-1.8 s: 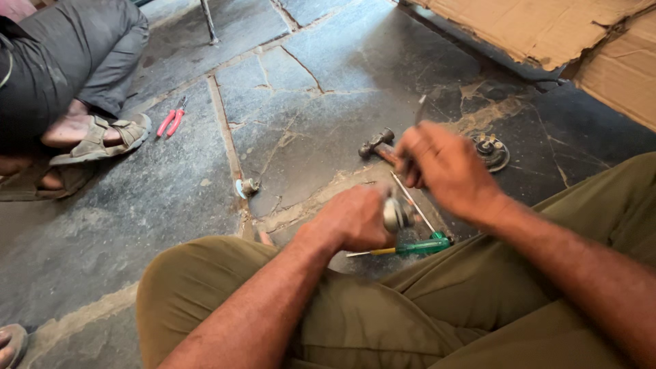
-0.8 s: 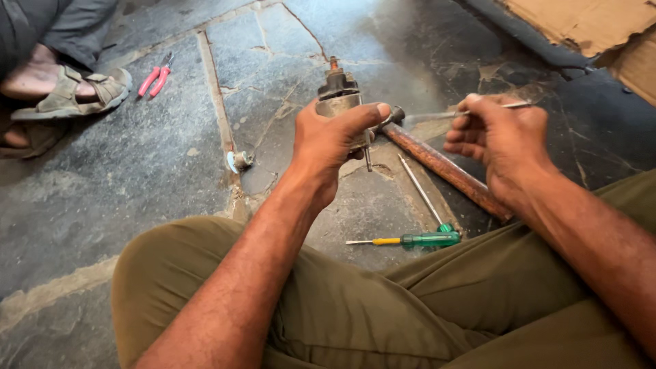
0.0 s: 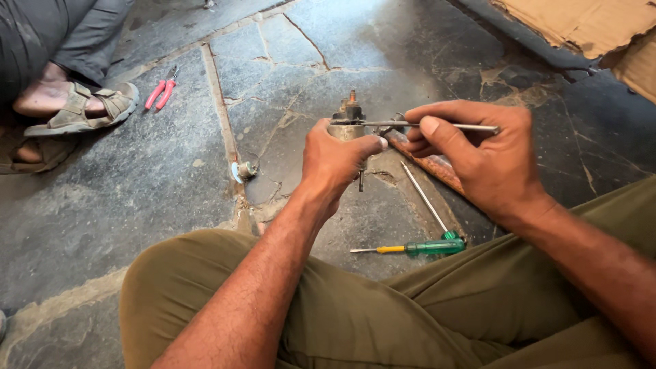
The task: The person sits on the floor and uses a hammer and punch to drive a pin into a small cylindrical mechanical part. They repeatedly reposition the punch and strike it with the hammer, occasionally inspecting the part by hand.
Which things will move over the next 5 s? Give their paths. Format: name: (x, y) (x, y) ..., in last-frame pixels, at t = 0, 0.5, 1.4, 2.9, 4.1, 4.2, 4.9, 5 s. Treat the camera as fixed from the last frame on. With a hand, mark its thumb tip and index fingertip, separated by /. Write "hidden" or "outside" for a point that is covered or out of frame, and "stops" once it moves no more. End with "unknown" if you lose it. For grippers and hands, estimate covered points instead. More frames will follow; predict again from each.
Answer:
cylindrical metal solenoid: (348, 137) (356, 135) (350, 134) (364, 139) (353, 129) stops
thin steel punch: (418, 125) (426, 119) (489, 96) (438, 121) (438, 116) (436, 115) (430, 119) (428, 120)
left hand: (382, 143)/(355, 129) (389, 142)/(375, 135) (381, 142)/(366, 134) (392, 151)/(373, 130) (385, 134)/(363, 119) (385, 134)/(364, 118) (388, 141)/(359, 118) (387, 141)/(358, 118)
right hand: (429, 121)/(414, 114) (450, 112)/(421, 112) (496, 82)/(460, 92) (454, 110)/(420, 113) (458, 107)/(428, 107) (458, 109)/(428, 107) (447, 113)/(419, 111) (440, 114)/(415, 112)

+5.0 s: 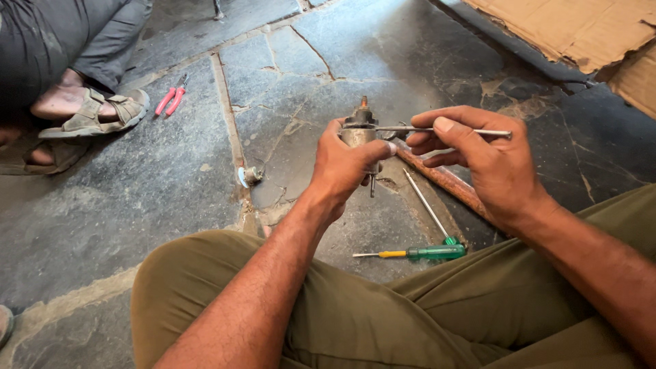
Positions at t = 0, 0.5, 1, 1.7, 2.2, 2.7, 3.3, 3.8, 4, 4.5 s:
cylindrical metal solenoid: (360, 140) (364, 143) (363, 139) (362, 141) (373, 162) (382, 203) (377, 204) (378, 209) (377, 206) (382, 206)
thin steel punch: (430, 129) (436, 129) (433, 128) (422, 142) (417, 160) (422, 173) (414, 181) (411, 188) (415, 183) (407, 180)
left hand: (391, 149)/(362, 126) (396, 150)/(377, 142) (392, 145)/(380, 136) (390, 152)/(373, 130) (385, 189)/(364, 159) (389, 233)/(369, 187) (382, 228)/(376, 196) (385, 224)/(369, 198) (383, 219)/(373, 200) (385, 219)/(374, 193)
right hand: (443, 124)/(419, 122) (443, 121)/(421, 121) (437, 125)/(416, 121) (429, 141)/(413, 133) (411, 162)/(401, 159) (412, 166)/(416, 172) (400, 179)/(408, 188) (399, 191)/(406, 186) (399, 189)/(409, 189) (396, 189)/(404, 187)

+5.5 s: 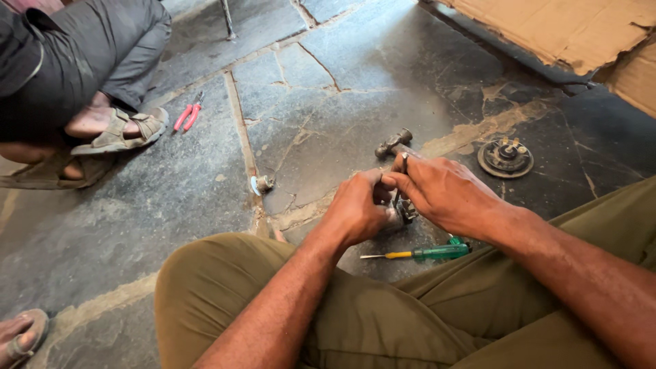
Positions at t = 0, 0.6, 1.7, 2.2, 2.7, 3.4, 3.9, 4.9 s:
thin steel punch: (401, 177) (401, 172) (383, 166) (395, 174) (398, 179) (395, 179) (392, 176) (387, 184)
ball-peen hammer with wooden handle: (416, 159) (416, 159) (432, 157) (507, 91) (612, 92) (478, 180) (476, 175) (437, 163)
left hand: (392, 211)/(391, 186) (391, 207)/(397, 188) (395, 187)/(387, 181) (399, 194)/(394, 188) (399, 197)/(394, 191) (393, 195)/(391, 192) (389, 196)/(392, 189) (388, 242)/(382, 200)
right hand: (390, 179)/(399, 176) (394, 174)/(398, 171) (435, 166)/(447, 158) (506, 142)/(515, 95) (541, 138)/(540, 79) (492, 212)/(497, 148) (493, 218)/(500, 152) (436, 175)/(446, 153)

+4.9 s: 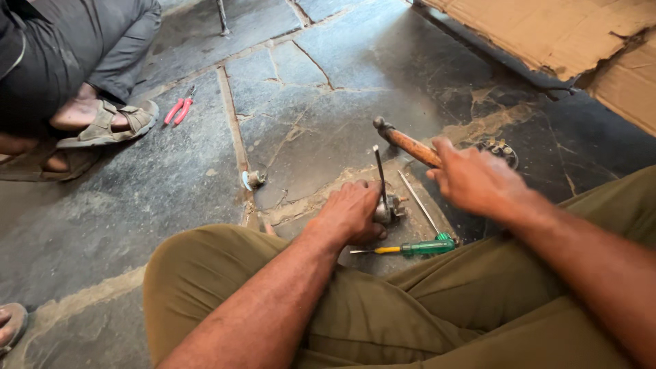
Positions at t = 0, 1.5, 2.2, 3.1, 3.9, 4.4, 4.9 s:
cylindrical metal solenoid: (383, 210) (368, 167) (379, 209) (383, 207) stops
thin steel punch: (381, 178) (406, 166) (403, 178) (388, 178) (377, 168) stops
ball-peen hammer with wooden handle: (430, 157) (423, 175) (423, 175) (423, 175) (424, 190) (474, 123) (464, 201)
left hand: (380, 235)/(375, 195) (380, 190)/(356, 164) (384, 235)/(371, 193) (384, 205)/(383, 180) (381, 188)/(383, 187) stops
right hand: (429, 170)/(439, 149) (408, 173)/(406, 158) (411, 160)/(405, 140) (384, 178)/(377, 160) (425, 205)/(441, 185) (463, 153)/(472, 144) (489, 243)/(491, 180)

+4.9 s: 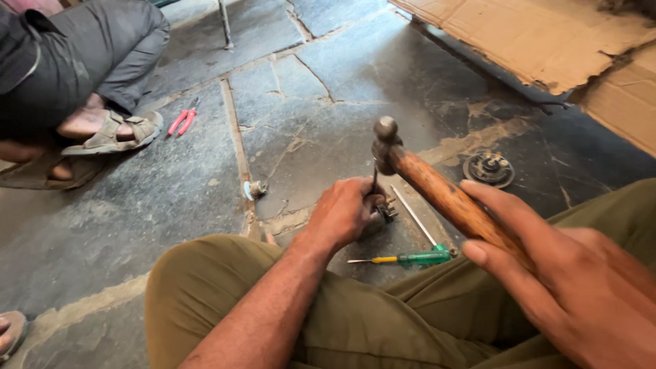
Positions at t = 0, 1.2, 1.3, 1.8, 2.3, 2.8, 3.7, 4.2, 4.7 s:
cylindrical metal solenoid: (378, 212) (376, 219) (376, 218) (377, 215) (378, 217) (378, 212) (375, 215) (362, 184) (357, 170)
thin steel punch: (375, 180) (372, 177) (373, 176) (377, 177) (379, 180) (379, 179) (383, 188) (374, 195) (375, 184)
ball-peen hammer with wooden handle: (459, 210) (470, 192) (462, 181) (460, 188) (454, 191) (467, 168) (426, 172) (445, 190) (445, 190)
left hand: (374, 197)/(381, 194) (378, 195)/(379, 195) (378, 195)/(378, 195) (378, 197)/(380, 196) (378, 202)/(381, 200) (378, 198)/(381, 196) (375, 243)/(361, 203) (352, 197)/(343, 171) (368, 181)/(348, 171)
right hand: (484, 252)/(485, 190) (473, 228)/(483, 172) (469, 224)/(480, 165) (466, 221)/(474, 157) (466, 230)/(473, 160) (483, 215)/(497, 146) (424, 189)/(425, 163) (381, 202)/(395, 186) (378, 198)/(394, 205)

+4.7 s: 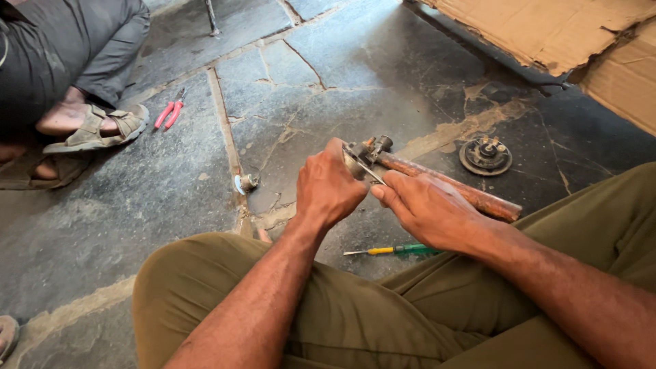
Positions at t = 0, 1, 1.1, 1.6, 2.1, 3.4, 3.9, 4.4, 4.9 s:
cylindrical metal solenoid: (355, 161) (344, 164) (345, 164) (351, 165) (353, 169) (374, 190) stops
thin steel punch: (374, 175) (387, 169) (375, 169) (377, 174) (396, 156) (397, 165) (396, 170) (387, 171) (387, 172)
left hand: (367, 172)/(346, 162) (359, 179)/(328, 160) (359, 178)/(328, 157) (356, 179)/(333, 155) (359, 189)/(336, 159) (384, 208)/(363, 185) (386, 209)/(377, 186) (385, 202)/(380, 183) (384, 203)/(378, 184)
right hand: (378, 190)/(394, 196) (391, 178)/(385, 160) (386, 184)/(381, 166) (388, 188)/(380, 165) (398, 153)/(393, 135) (398, 152)/(393, 125) (394, 161)/(385, 135) (393, 156)/(386, 135) (391, 154)/(384, 138)

